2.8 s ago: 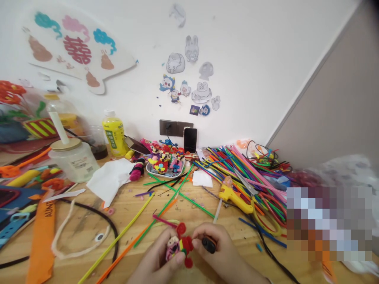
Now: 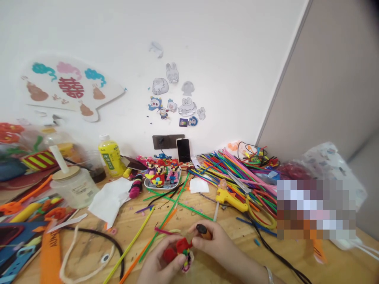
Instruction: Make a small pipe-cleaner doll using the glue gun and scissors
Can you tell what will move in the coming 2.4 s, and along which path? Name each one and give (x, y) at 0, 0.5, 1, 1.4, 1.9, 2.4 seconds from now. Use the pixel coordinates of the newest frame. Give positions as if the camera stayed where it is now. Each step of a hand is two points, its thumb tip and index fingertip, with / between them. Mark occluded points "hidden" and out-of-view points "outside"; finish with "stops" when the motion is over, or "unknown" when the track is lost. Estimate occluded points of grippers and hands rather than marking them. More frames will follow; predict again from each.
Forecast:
orange and black handheld tool: (204, 231) (199, 245) stops
left hand: (185, 255)/(184, 243) (179, 246)/(178, 256) (180, 246)/(180, 252) (181, 252)/(183, 241) (183, 253)/(184, 248) (179, 252)/(181, 239)
right hand: (190, 243)/(188, 236) (184, 261)/(183, 242) (189, 251)/(187, 247) stops

